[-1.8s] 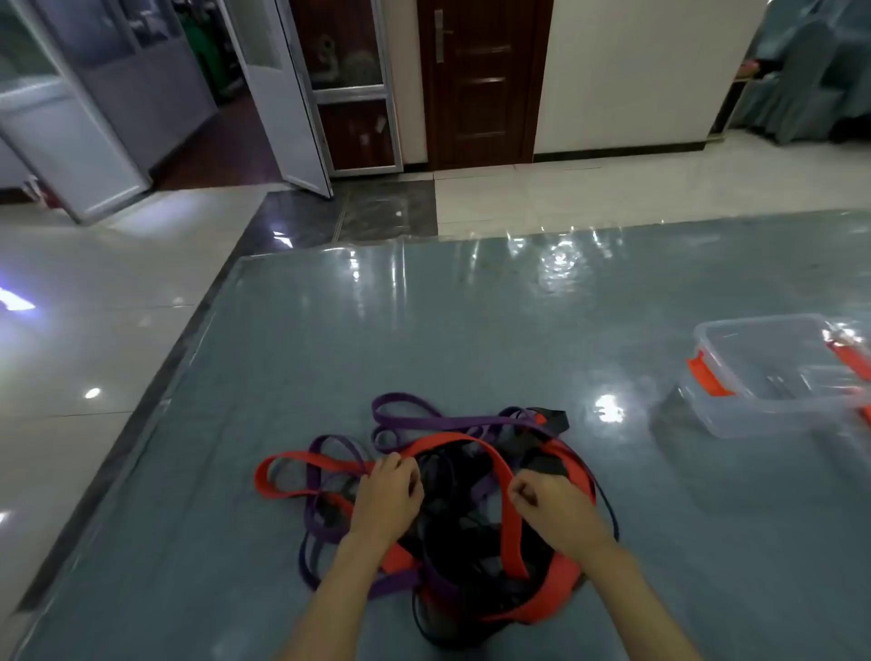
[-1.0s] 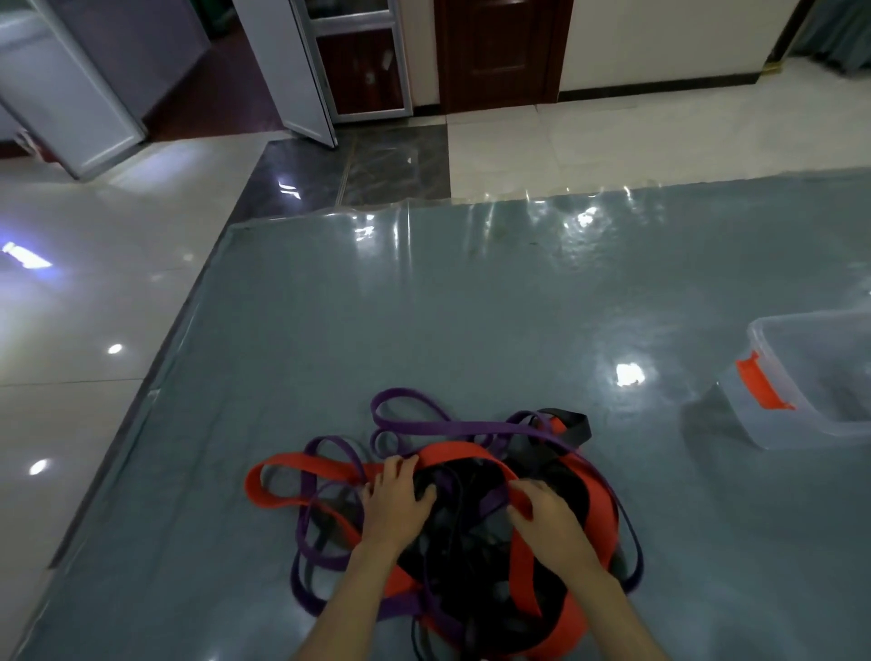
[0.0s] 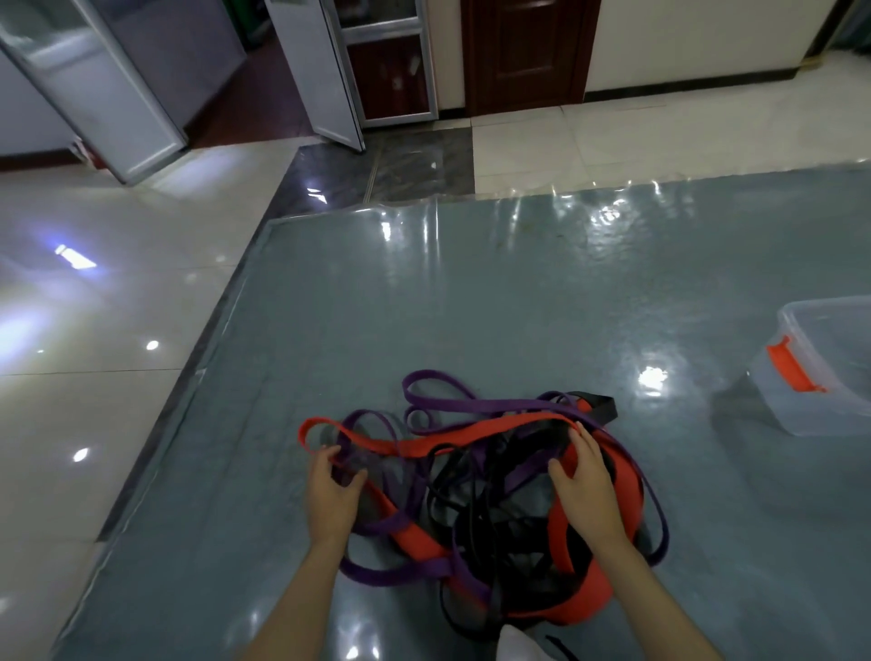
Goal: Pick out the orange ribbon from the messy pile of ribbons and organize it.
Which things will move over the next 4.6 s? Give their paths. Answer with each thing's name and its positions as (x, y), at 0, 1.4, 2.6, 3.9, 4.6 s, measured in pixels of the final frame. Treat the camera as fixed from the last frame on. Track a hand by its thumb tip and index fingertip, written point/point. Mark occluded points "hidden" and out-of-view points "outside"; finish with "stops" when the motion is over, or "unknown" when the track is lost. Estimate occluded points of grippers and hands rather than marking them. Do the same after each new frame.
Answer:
wide orange ribbon: (470, 433) (496, 426) (481, 429) (469, 407) (515, 428)
purple ribbon: (401, 491) (405, 518) (384, 509) (389, 520) (398, 476)
left hand: (364, 476)/(345, 454) (341, 430)/(352, 439) (319, 467)/(311, 453) (312, 479)/(307, 460) (389, 452)/(375, 433)
right hand: (551, 462)/(568, 427) (404, 446)/(401, 431) (395, 459)/(387, 459) (508, 408)/(511, 405) (387, 500)/(397, 454)

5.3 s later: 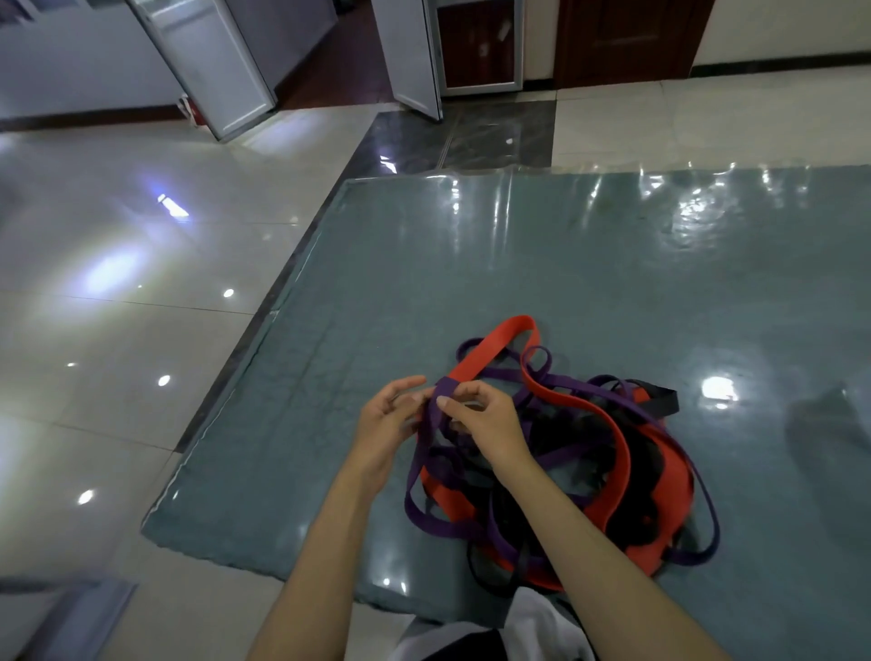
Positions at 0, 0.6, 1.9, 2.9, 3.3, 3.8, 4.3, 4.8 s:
wide orange ribbon: (558, 398) (558, 398) (469, 368) (525, 376) (537, 386) stops
purple ribbon: (442, 423) (481, 407) (472, 449) (473, 399) (465, 398) (439, 424) (473, 444) (510, 439)
left hand: (419, 397)/(424, 383) (410, 395)/(396, 378) (413, 477)/(400, 448) (423, 453)/(419, 437) (358, 463)/(333, 441) (409, 442)/(396, 434) (439, 436)/(432, 421) (425, 465)/(414, 456)
right hand: (438, 402)/(449, 402) (505, 386)/(508, 383) (573, 391)/(578, 391) (553, 438)/(554, 422) (513, 433)/(503, 431) (476, 441)/(467, 433) (524, 434)/(529, 413) (596, 408)/(609, 408)

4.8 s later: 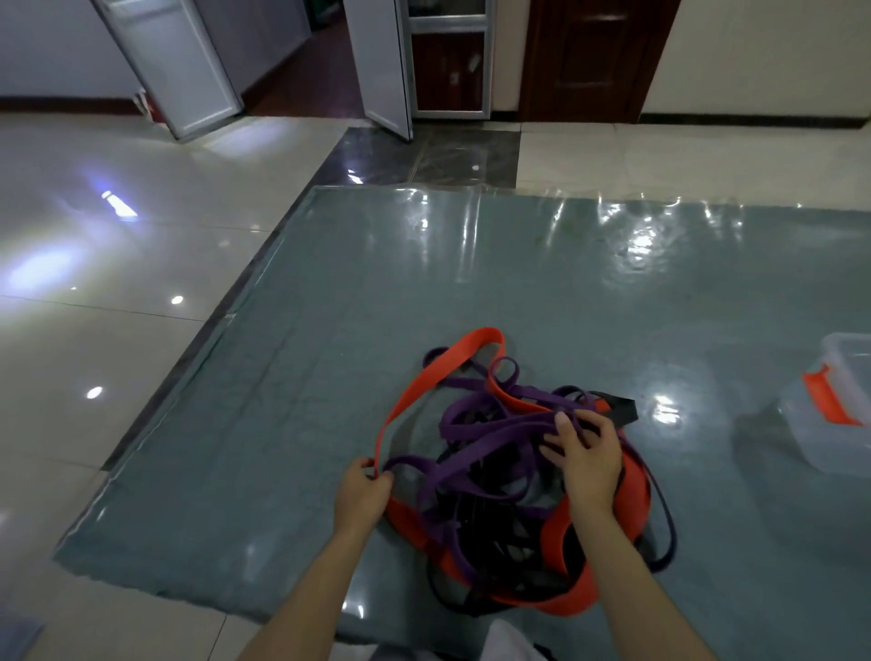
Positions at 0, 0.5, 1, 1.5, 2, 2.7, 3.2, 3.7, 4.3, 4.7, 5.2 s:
wide orange ribbon: (506, 398) (505, 400) (525, 413) (526, 411) (531, 411) (527, 407) (526, 409) (529, 414) (535, 419) (535, 419) (518, 410)
purple ribbon: (483, 439) (465, 451) (473, 489) stops
tangled black ribbon: (510, 518) (510, 518) (524, 504) (517, 509) (502, 517) (496, 514) (511, 517) (505, 498) (514, 488) (512, 490) (502, 488)
left hand: (389, 476)/(377, 466) (394, 489)/(386, 465) (395, 456)/(385, 441) (389, 473)/(372, 456) (484, 580)/(450, 542) (452, 538)/(433, 539) (492, 550)/(488, 534) (492, 481)/(478, 480) (492, 423)/(497, 420) (417, 484)/(409, 470) (401, 519)/(388, 519)
right hand: (563, 416)/(575, 416) (473, 478)/(469, 460) (462, 569)/(458, 522) (503, 564)/(505, 530) (523, 533)/(519, 541) (491, 534)/(499, 520) (505, 501)/(513, 492) (523, 494)/(518, 498) (489, 498)/(492, 498) (531, 482)/(536, 469) (487, 475)/(496, 461)

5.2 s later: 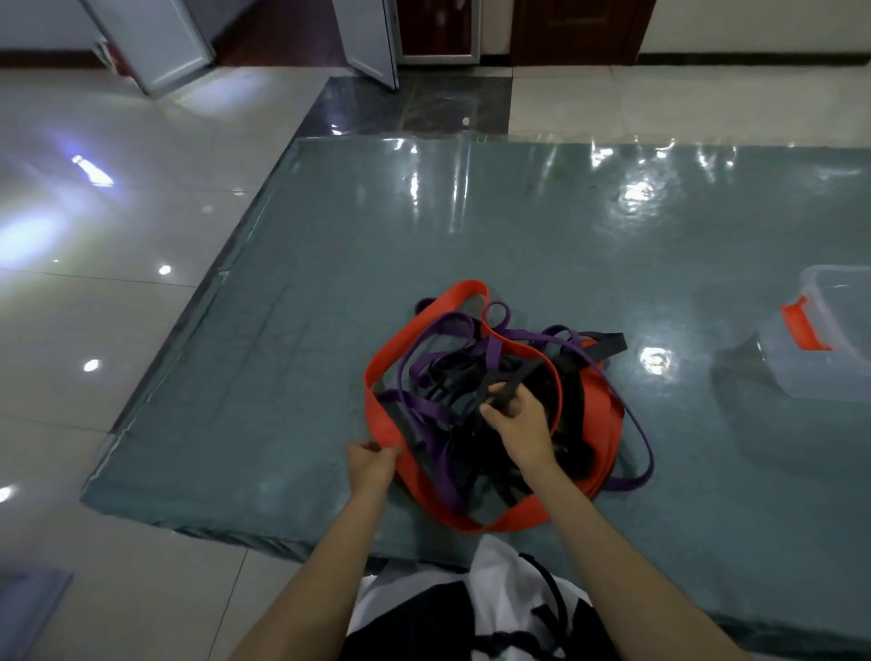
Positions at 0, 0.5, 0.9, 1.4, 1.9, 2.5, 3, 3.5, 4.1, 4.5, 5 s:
wide orange ribbon: (510, 346) (441, 402) (505, 415) (533, 382) (556, 363) (515, 375) (490, 340) (485, 342) (544, 393) (554, 400) (529, 410)
tangled black ribbon: (497, 423) (504, 422) (518, 430) stops
left hand: (403, 454)/(391, 454) (429, 396)/(429, 376) (434, 345)/(431, 344) (460, 343)/(454, 340) (462, 332)/(454, 334) (520, 400)/(509, 362) (458, 330)/(464, 317) (441, 323)/(450, 311) (544, 438)/(537, 376) (575, 441)/(554, 384) (520, 403)/(468, 339)
right hand: (482, 409)/(490, 396) (476, 450)/(468, 429) (558, 428)/(553, 463) (604, 457)/(616, 440) (703, 388)/(693, 374) (541, 393)/(534, 366) (604, 373)/(611, 359) (595, 375)/(595, 363) (566, 384)/(575, 375) (597, 391)/(580, 365) (589, 472)/(575, 458)

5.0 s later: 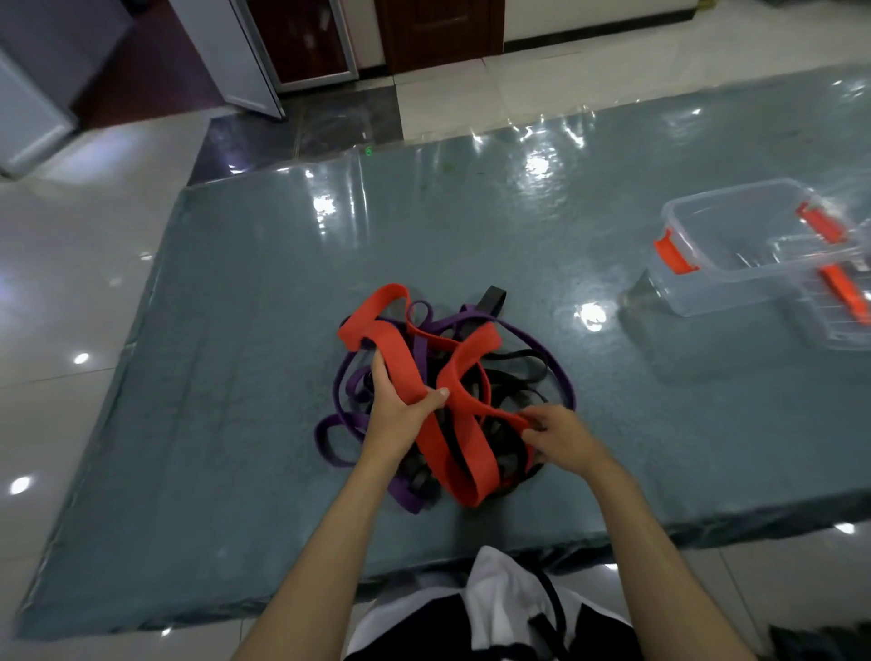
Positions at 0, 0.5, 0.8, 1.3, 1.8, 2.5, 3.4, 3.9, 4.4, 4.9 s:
wide orange ribbon: (456, 395) (477, 393) (474, 399) (451, 394) (429, 370) (416, 370) (427, 373) (442, 367) (457, 382) (443, 381)
tangled black ribbon: (470, 402) (470, 402) (470, 402) (470, 402) (470, 402) (470, 402) (451, 427) (472, 428) (457, 390) (432, 353)
left hand: (446, 391)/(386, 345) (368, 407)/(358, 412) (465, 448)/(448, 453) (416, 454)/(440, 416) (348, 421)/(353, 392) (351, 425)/(359, 396) (457, 513)/(479, 466) (454, 417)/(463, 403) (448, 341)/(461, 317) (395, 269)/(396, 238)
right hand: (529, 435)/(514, 426) (537, 419)/(545, 435) (530, 432)/(536, 444) (526, 433)/(540, 450) (474, 490)/(486, 432) (493, 480)/(490, 468) (533, 411)/(517, 403) (532, 448)/(531, 457) (528, 430)/(530, 437) (511, 421)/(507, 420)

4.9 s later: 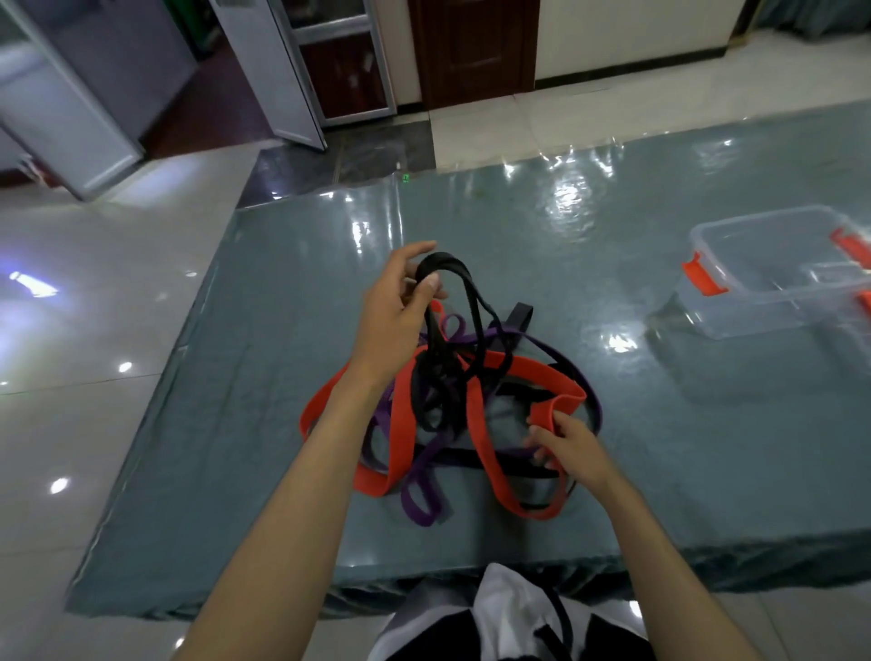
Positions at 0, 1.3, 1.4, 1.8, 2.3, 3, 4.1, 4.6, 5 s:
wide orange ribbon: (470, 388) (441, 360) (442, 360) (457, 351) (453, 340) (434, 335) (425, 333) (412, 335) (398, 342)
tangled black ribbon: (463, 354) (434, 389) (435, 388) (463, 400) (471, 407) (475, 391) stops
left hand: (433, 276)/(434, 248) (364, 359)/(384, 353) (367, 362)/(387, 354) (411, 385)/(427, 386) (429, 407)/(449, 362) (375, 356)/(374, 340) (370, 358)/(373, 359) (365, 321)/(367, 323) (377, 330)/(385, 306)
right hand: (535, 430)/(531, 429) (517, 456)/(518, 429) (533, 434)/(539, 412) (587, 397)/(601, 385) (526, 349)/(543, 334) (536, 310)/(546, 298) (461, 378)/(465, 342) (444, 391)/(437, 347) (416, 355)/(431, 317)

